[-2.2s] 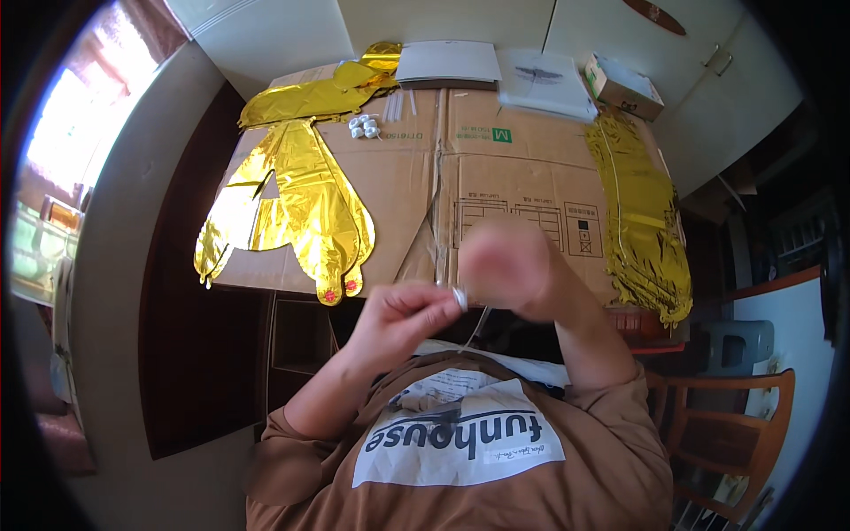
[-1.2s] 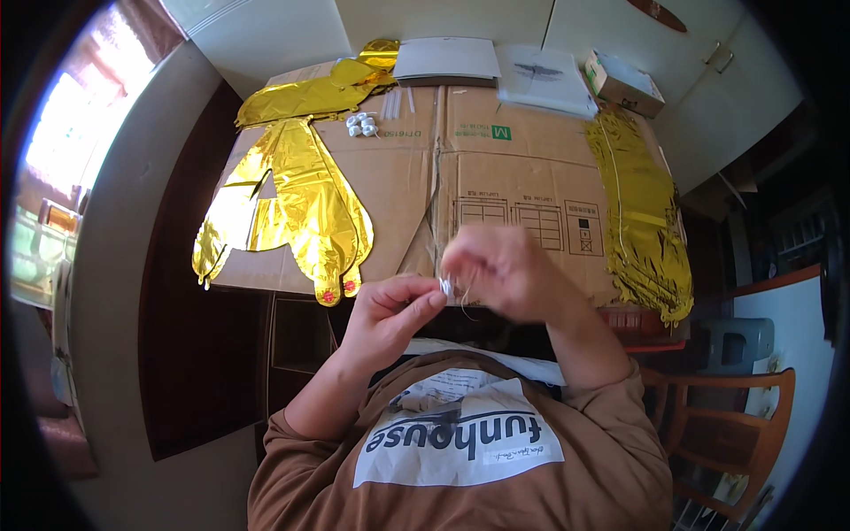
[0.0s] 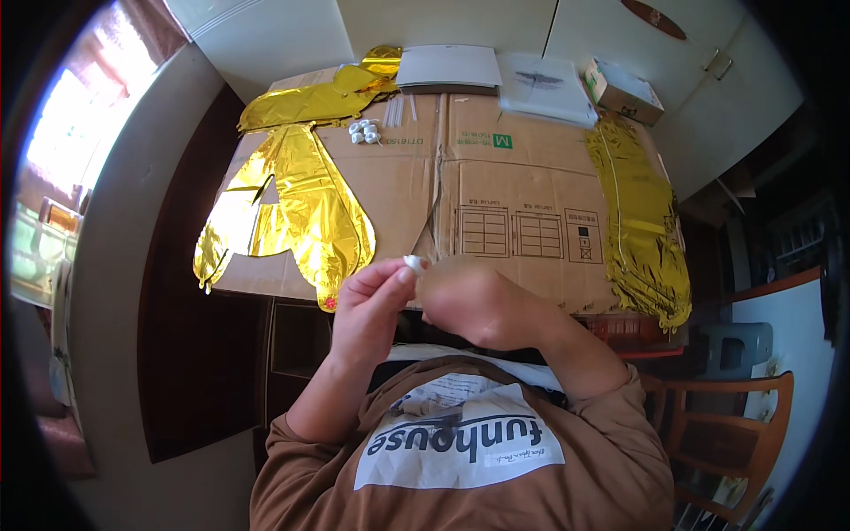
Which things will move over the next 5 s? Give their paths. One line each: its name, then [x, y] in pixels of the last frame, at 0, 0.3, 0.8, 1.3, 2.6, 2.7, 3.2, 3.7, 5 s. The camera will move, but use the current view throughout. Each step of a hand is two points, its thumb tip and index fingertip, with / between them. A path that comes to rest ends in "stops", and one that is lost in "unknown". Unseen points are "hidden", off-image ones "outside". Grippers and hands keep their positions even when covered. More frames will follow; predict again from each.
white ribbon bundle: [414, 265] [429, 284] [429, 278] [431, 290] [423, 298] [426, 304] [434, 313] [432, 279] [438, 286]
left hand: [409, 275]/[420, 265] [411, 285]/[429, 280] [415, 284]/[429, 277] [407, 285]/[428, 289] [427, 306]/[428, 296] [434, 316]/[431, 303] [437, 317]/[437, 307] [427, 286]/[429, 278] [431, 293]/[429, 280]
right hand: [435, 302]/[441, 305] [432, 277]/[440, 278] [444, 299]/[460, 290] [470, 303]/[475, 282] [441, 307]/[443, 283] [442, 311]/[443, 291] [449, 319]/[457, 311] [446, 316]/[432, 300] [438, 321]/[447, 312]

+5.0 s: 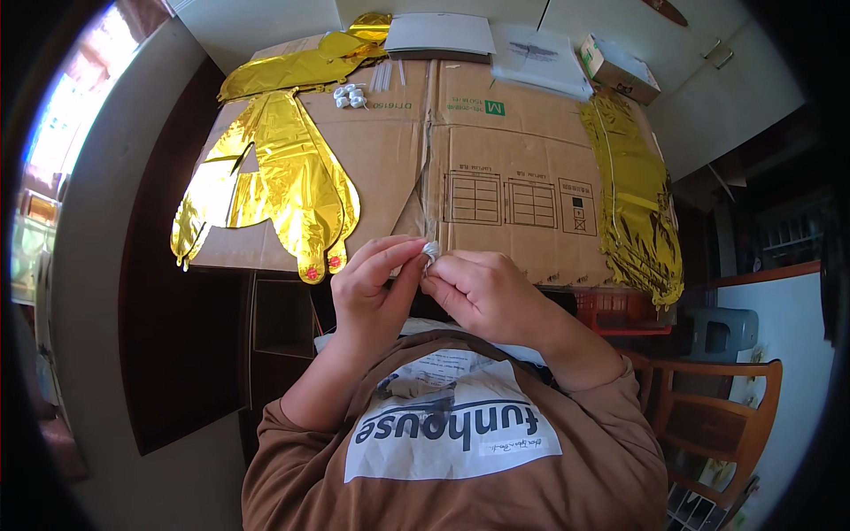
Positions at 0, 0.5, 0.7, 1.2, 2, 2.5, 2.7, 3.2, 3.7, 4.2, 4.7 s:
white ribbon bundle: [432, 251] [447, 274] [421, 247] [446, 273] [430, 247] [406, 207] [385, 164] [352, 119] [341, 115] stops
left hand: [422, 260]/[421, 245] [437, 281]/[434, 267] [420, 260]/[415, 247] [432, 276]/[429, 267] [422, 257]/[417, 250] [402, 223]/[399, 209] [383, 208]/[373, 184] [375, 299]/[378, 283] [356, 321]/[356, 312] [380, 319]/[379, 310] [367, 317]/[367, 310]
right hand: [430, 290]/[439, 281] [438, 258]/[449, 260] [427, 279]/[430, 275] [440, 256]/[441, 246] [438, 265]/[423, 234] [415, 210]/[409, 216] [394, 163]/[395, 172] [353, 118]/[371, 112] [446, 322]/[450, 320] [423, 323]/[426, 318] [407, 319]/[412, 314]

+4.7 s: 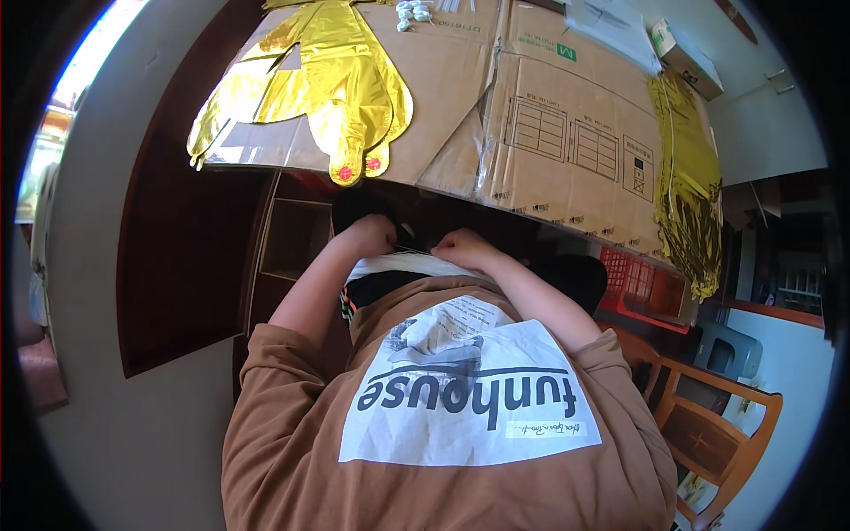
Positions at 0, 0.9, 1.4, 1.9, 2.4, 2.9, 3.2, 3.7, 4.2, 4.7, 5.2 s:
white ribbon bundle: [413, 250] [515, 240] [512, 242] [485, 191] [481, 128] [449, 157] [477, 203] [512, 205] [530, 228] [500, 131] [476, 133]
left hand: [391, 246]/[392, 238] [496, 242]/[498, 234] [482, 251]/[482, 253] [450, 209]/[463, 213] [476, 165]/[486, 165] [482, 177]/[493, 196] [487, 207]/[508, 207] [485, 219]/[497, 210] [500, 215]/[516, 209] [494, 180]/[513, 171] [482, 168]/[516, 164]
right hand: [433, 254]/[439, 251] [533, 224]/[516, 209] [539, 215]/[536, 215] [507, 217]/[515, 212] [512, 227]/[516, 223] [517, 237]/[521, 242] [522, 196]/[524, 210] [528, 195]/[522, 217] [565, 172]/[551, 181] [544, 224]/[543, 225] [530, 189]/[533, 197]

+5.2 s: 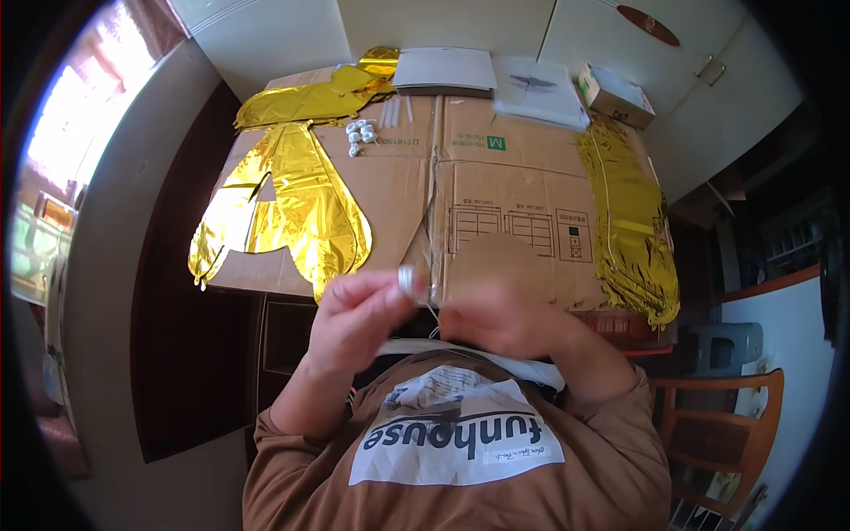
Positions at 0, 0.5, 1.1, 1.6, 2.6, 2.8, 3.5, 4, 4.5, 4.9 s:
white ribbon bundle: [406, 280] [447, 329] [420, 258] [422, 260] [433, 275] [439, 260] [458, 308] [456, 306] [454, 309] [434, 279]
left hand: [410, 310]/[434, 301] [430, 317]/[449, 312] [425, 294]/[443, 286] [428, 285]/[445, 274] [422, 282]/[445, 265] [431, 284]/[446, 265] [453, 319]/[458, 316] [453, 314]/[456, 298] [444, 310]/[449, 302] [426, 283]/[428, 278]
right hand: [452, 310]/[457, 312] [457, 317]/[461, 323] [460, 311]/[463, 317] [455, 308]/[460, 314] [445, 299]/[453, 301] [446, 283]/[461, 281] [469, 321]/[465, 294] [463, 311]/[469, 303] [478, 313]/[472, 300] [442, 315]/[440, 302]

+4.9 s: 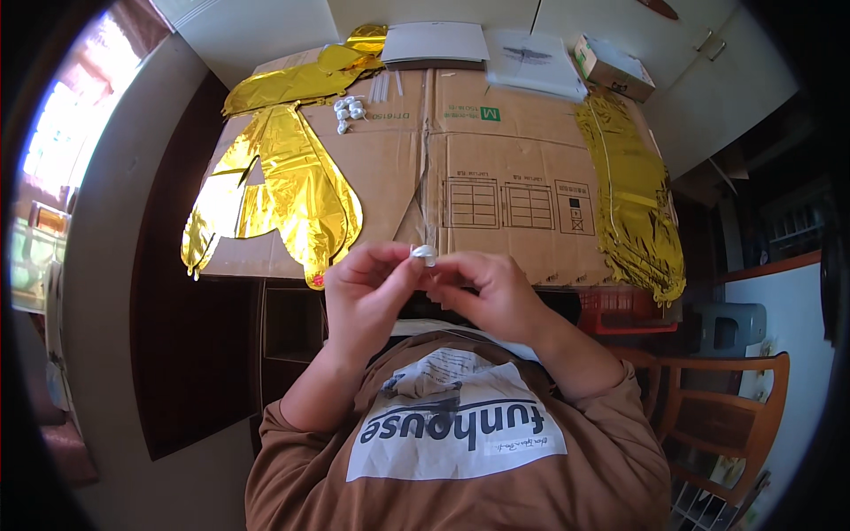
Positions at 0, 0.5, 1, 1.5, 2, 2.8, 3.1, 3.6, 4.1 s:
white ribbon bundle: [424, 255] [426, 266] [422, 253] [427, 263] [378, 219] [350, 127] stops
left hand: [416, 260]/[418, 254] [424, 269]/[423, 260] [416, 255]/[415, 248] [431, 274]/[428, 266] [380, 223]/[379, 221] [348, 282]/[354, 268] [373, 320]/[370, 310] [386, 326]/[386, 324] [389, 323]/[388, 313]
right hand: [435, 294]/[433, 280] [440, 277]/[428, 260] [449, 261]/[439, 226] [437, 261]/[436, 245] [393, 229]/[386, 215] [358, 122]/[377, 124] [421, 277]/[426, 277] [434, 331]/[434, 327] [407, 326]/[408, 323]

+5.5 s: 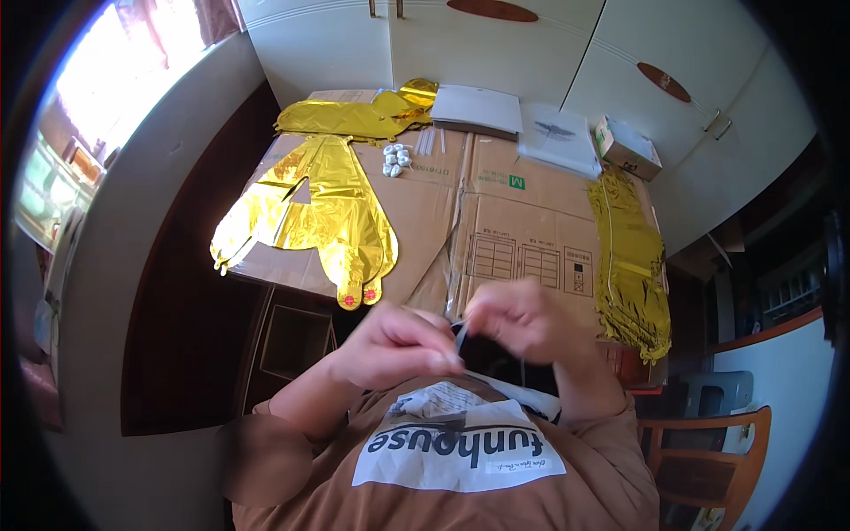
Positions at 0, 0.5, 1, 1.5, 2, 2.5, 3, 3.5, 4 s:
white ribbon bundle: [458, 348] [432, 235] [472, 308] [445, 219] [471, 297] [469, 248] [428, 217] [476, 284] [450, 229]
left hand: [439, 348]/[449, 344] [440, 264]/[446, 262] [462, 298]/[467, 296] [440, 241]/[449, 239] [460, 291]/[471, 290] [453, 259]/[460, 256] [433, 245]/[446, 240] [458, 277]/[473, 276] [445, 243]/[458, 237]
right hand: [470, 327]/[475, 330] [464, 317]/[466, 323] [483, 273]/[481, 282] [472, 299]/[474, 303] [484, 281]/[486, 287] [477, 294]/[476, 300] [466, 282]/[475, 285] [483, 256]/[488, 266] [478, 281]/[481, 287]

